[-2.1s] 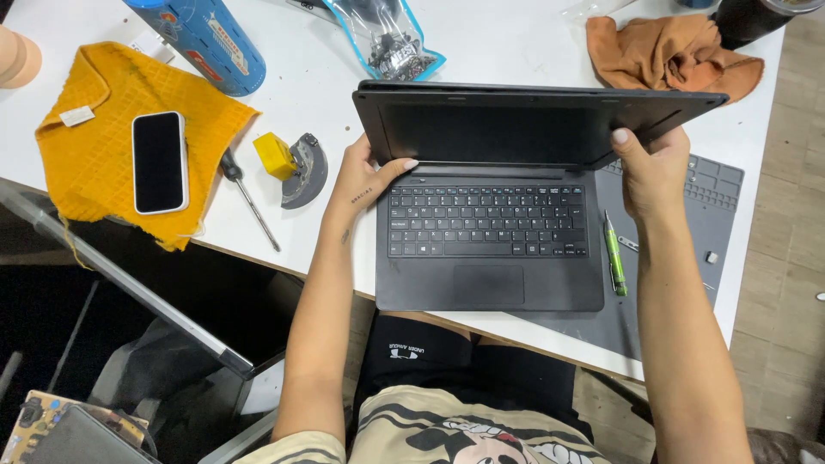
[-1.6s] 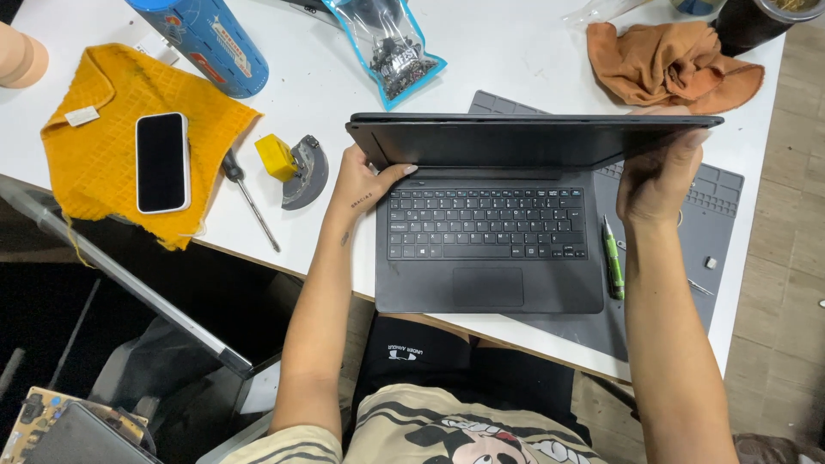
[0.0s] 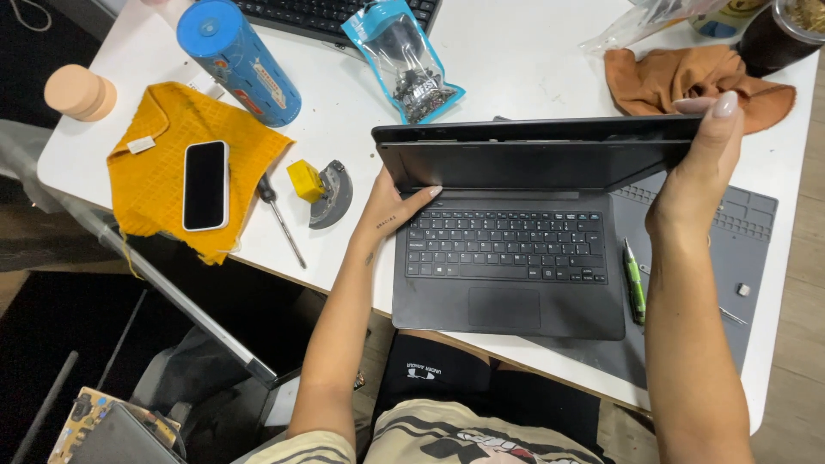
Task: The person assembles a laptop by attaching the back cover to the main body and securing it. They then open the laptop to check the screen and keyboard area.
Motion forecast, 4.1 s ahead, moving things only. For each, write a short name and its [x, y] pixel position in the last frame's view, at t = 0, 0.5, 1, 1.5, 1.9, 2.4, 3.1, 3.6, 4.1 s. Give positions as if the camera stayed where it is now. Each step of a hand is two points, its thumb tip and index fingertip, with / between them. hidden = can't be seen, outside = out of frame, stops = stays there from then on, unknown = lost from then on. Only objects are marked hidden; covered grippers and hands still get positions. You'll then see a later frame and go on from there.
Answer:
small black laptop: [508, 235] [504, 239] [499, 242] [484, 230] [482, 244] [509, 243] [510, 245] [532, 242] [537, 244]
black laptop screen back cover: [539, 130] [538, 117] [527, 90] [520, 70] [523, 121] [528, 129] [521, 111] [532, 132] [536, 160]
left hand: [436, 187]/[419, 152] [370, 152]/[401, 135] [407, 149]/[418, 132] [409, 146]/[418, 136] [406, 164]/[419, 148] [398, 176]/[403, 165] [386, 148]/[392, 138] [381, 165]/[379, 154] [365, 178]/[403, 174]
right hand: [735, 106]/[685, 110] [712, 103]/[719, 87] [488, 183]/[505, 155] [508, 154]/[491, 120] [472, 177]/[455, 126] [467, 178]/[482, 91] [480, 171]/[485, 101] [671, 118]/[771, 64] [687, 119]/[686, 96]

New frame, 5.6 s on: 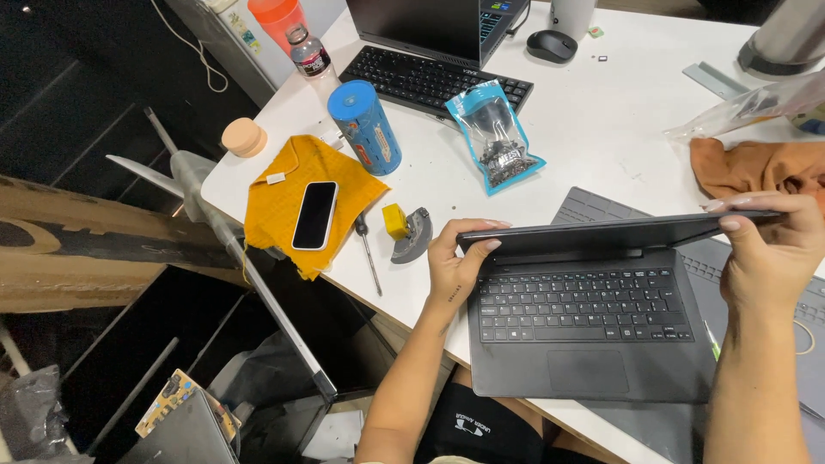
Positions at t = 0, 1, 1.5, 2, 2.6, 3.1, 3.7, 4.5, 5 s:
small black laptop: [583, 296] [599, 301] [613, 308] [620, 311] [603, 305] [603, 301] [600, 301] [608, 297] [625, 297]
left hand: [497, 238]/[491, 228] [489, 232]/[489, 230] [583, 243]/[575, 223] [598, 230]/[595, 227] [591, 231]/[592, 234] [591, 233]/[594, 224] [556, 221]/[546, 225] [648, 221]/[641, 202] [650, 213]/[645, 213]
right hand: [723, 209]/[750, 207] [722, 218]/[733, 210] [723, 221]/[740, 214] [640, 233]/[650, 218] [616, 228]/[620, 229] [620, 226]/[622, 223] [658, 216]/[668, 215] [718, 208]/[736, 191] [728, 210]/[739, 201]

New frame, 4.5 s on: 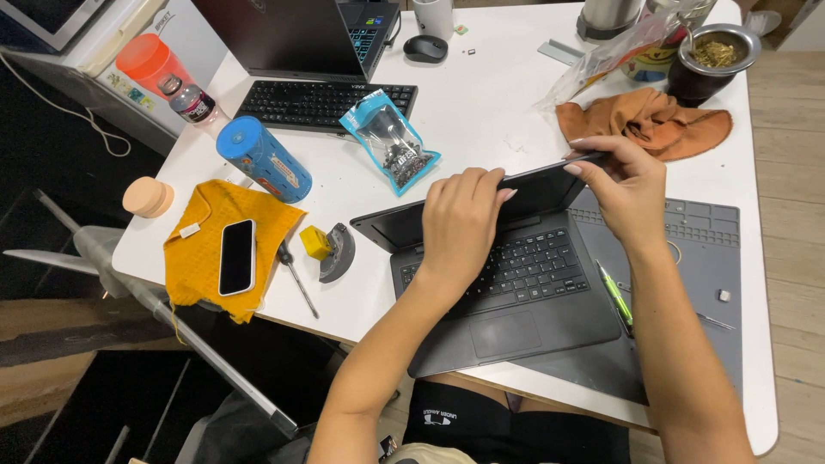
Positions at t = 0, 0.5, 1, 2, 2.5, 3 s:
small black laptop: [500, 264] [515, 260] [513, 262] [465, 271] [475, 267] [499, 263]
left hand: [509, 189]/[500, 174] [512, 182]/[508, 183] [562, 190]/[537, 168] [375, 216]/[367, 204] [374, 211]/[369, 200] [379, 212]/[374, 211]
right hand: [565, 164]/[574, 147] [574, 163]/[580, 154] [600, 153]/[595, 146] [593, 154]/[599, 147] [393, 207]/[391, 199] [393, 210]/[399, 207]

